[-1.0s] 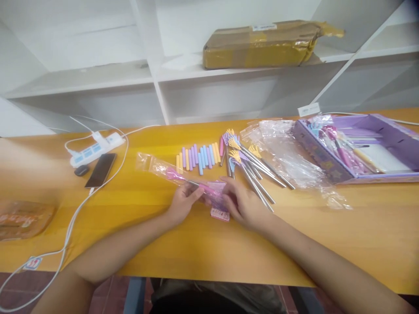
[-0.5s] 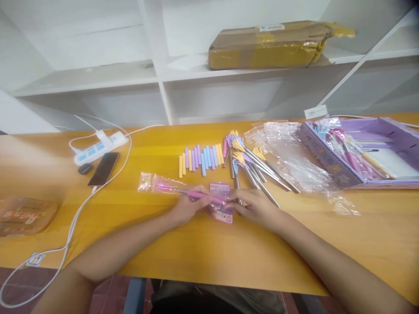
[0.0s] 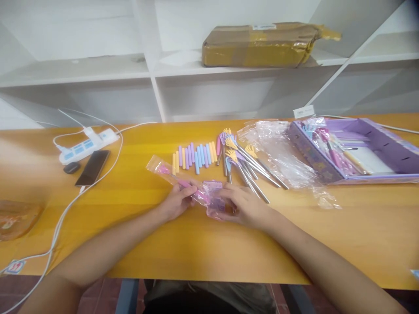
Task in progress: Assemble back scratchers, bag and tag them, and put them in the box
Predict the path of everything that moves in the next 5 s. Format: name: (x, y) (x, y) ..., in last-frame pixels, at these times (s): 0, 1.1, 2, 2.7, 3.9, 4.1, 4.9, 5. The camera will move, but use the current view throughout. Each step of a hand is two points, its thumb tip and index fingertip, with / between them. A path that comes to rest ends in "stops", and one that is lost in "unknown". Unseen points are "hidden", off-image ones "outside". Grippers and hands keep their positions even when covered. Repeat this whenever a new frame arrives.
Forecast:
pink back scratcher in clear bag: (183, 184) (187, 184) (187, 184) (187, 187) (182, 206) (181, 211) (186, 199) (187, 201)
left hand: (197, 186)/(198, 192) (203, 196)/(202, 198) (205, 203)/(204, 205) (213, 217)/(209, 205) (213, 223)/(218, 223) (211, 222)/(218, 221) (180, 161)/(181, 166) (182, 164)/(183, 167)
right hand: (213, 215)/(213, 196) (229, 211)/(216, 210) (214, 207)/(216, 207) (215, 207)/(220, 205) (211, 207)/(207, 198) (211, 207)/(213, 203) (201, 227)/(207, 228) (209, 213)/(213, 215)

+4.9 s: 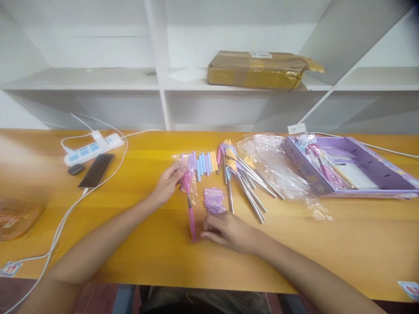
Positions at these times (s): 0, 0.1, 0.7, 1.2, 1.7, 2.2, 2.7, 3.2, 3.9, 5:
pink back scratcher in clear bag: (190, 203) (191, 206) (197, 235) (200, 254) (200, 257) (201, 260) (200, 260) (200, 262) (198, 260) (196, 256)
purple paper tag: hidden hidden hidden (216, 193) (217, 196) (221, 194) (208, 195) (202, 206) stops
left hand: (186, 167)/(186, 172) (187, 170)/(187, 172) (196, 183)/(195, 190) (203, 195)/(199, 210) (202, 194)/(199, 208) (204, 195)/(200, 203) (202, 192)/(203, 192) (202, 195)/(206, 196) (201, 190)/(204, 192) (201, 191)/(203, 190)
right hand: (203, 232)/(208, 233) (211, 219)/(214, 220) (212, 201)/(213, 191) (217, 198)/(217, 191) (219, 191)/(221, 195) (225, 186)/(226, 190) (214, 200)/(213, 193) (211, 206)/(203, 202) (213, 208)/(207, 189) (207, 209)/(211, 189)

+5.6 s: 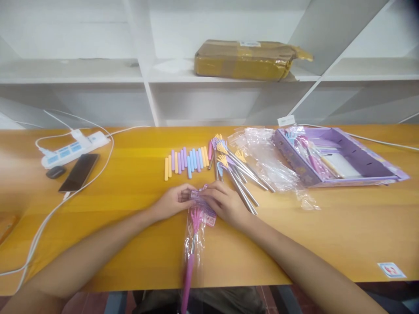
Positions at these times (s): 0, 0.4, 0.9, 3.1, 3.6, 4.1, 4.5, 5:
pink back scratcher in clear bag: (192, 249) (192, 253) (191, 253) hidden hidden (310, 159) (313, 156) (313, 156)
left hand: (198, 204)/(198, 195) (197, 211)/(199, 198) (199, 206)/(198, 199) (201, 227)/(208, 236) (204, 232)/(210, 239) (204, 230)/(208, 239) (163, 167)/(162, 164) (159, 170)/(159, 161)
right hand: (206, 197)/(200, 195) (205, 204)/(196, 202) (204, 210)/(199, 207) unknown

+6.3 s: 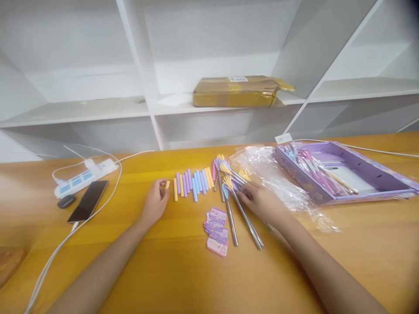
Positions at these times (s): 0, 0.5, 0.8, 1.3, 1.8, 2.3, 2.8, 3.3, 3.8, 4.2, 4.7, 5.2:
yellow handle grip: (167, 186) (169, 187) (168, 186) (189, 206) (190, 207) (200, 231) (198, 226) (199, 229) (196, 224) (191, 224) (191, 218) (189, 217)
yellow-claw telescopic back scratcher: (243, 213) (236, 216) (236, 216) (252, 205) (264, 232) (264, 232) (264, 232) (262, 225) (252, 223) (236, 219) (230, 226) (217, 224)
left hand: (167, 188)/(167, 182) (169, 190)/(169, 184) (169, 189)/(169, 183) (189, 209)/(196, 202) (189, 209)/(196, 201) (200, 231)/(204, 226) (198, 226)/(202, 221) (198, 230)/(203, 225) (194, 225)/(197, 221) (194, 223)/(196, 220) (192, 217)/(195, 212) (191, 217)/(194, 212)
right hand: (240, 192)/(244, 198) (236, 196)/(240, 203) (238, 195)/(247, 203) (266, 183)/(266, 189) (269, 179)/(274, 159) (248, 186)/(237, 195) (265, 176)/(268, 181) (262, 193)/(269, 201) unknown

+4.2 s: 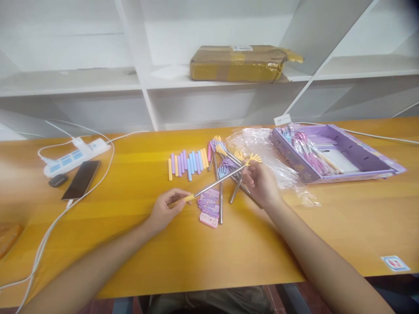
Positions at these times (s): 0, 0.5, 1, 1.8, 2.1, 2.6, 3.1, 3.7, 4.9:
yellow handle grip: (183, 200) (184, 194) (183, 194) (176, 185) (174, 181) (177, 183) (176, 182) (179, 184) (180, 184)
yellow-claw telescopic back scratcher: (226, 177) hidden (203, 177) (220, 176) (219, 174) (218, 176) (221, 174) (215, 177) (207, 185)
left hand: (186, 199)/(189, 196) (185, 194)/(188, 190) (184, 194)/(188, 190) (177, 186)/(176, 183) (169, 180)/(169, 184) (172, 182)/(168, 191) (170, 181)/(166, 190) (169, 182)/(169, 194) (171, 186)/(170, 194)
right hand: (249, 160)/(248, 168) (252, 158)/(245, 160) (248, 158)/(242, 165) (243, 163)/(249, 170) (236, 166)/(238, 169) (240, 163)/(243, 170) (236, 168)/(237, 170) (231, 171)/(235, 176) (227, 177)/(231, 180)

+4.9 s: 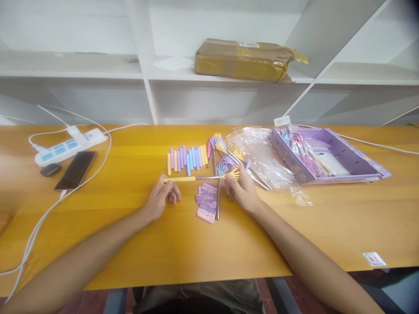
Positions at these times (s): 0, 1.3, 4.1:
yellow handle grip: (180, 179) hidden (37, 97)
yellow-claw telescopic back scratcher: (217, 177) (213, 153) (219, 96)
right hand: (228, 173)/(230, 176) (254, 153)/(242, 162) (357, 110)/(338, 104)

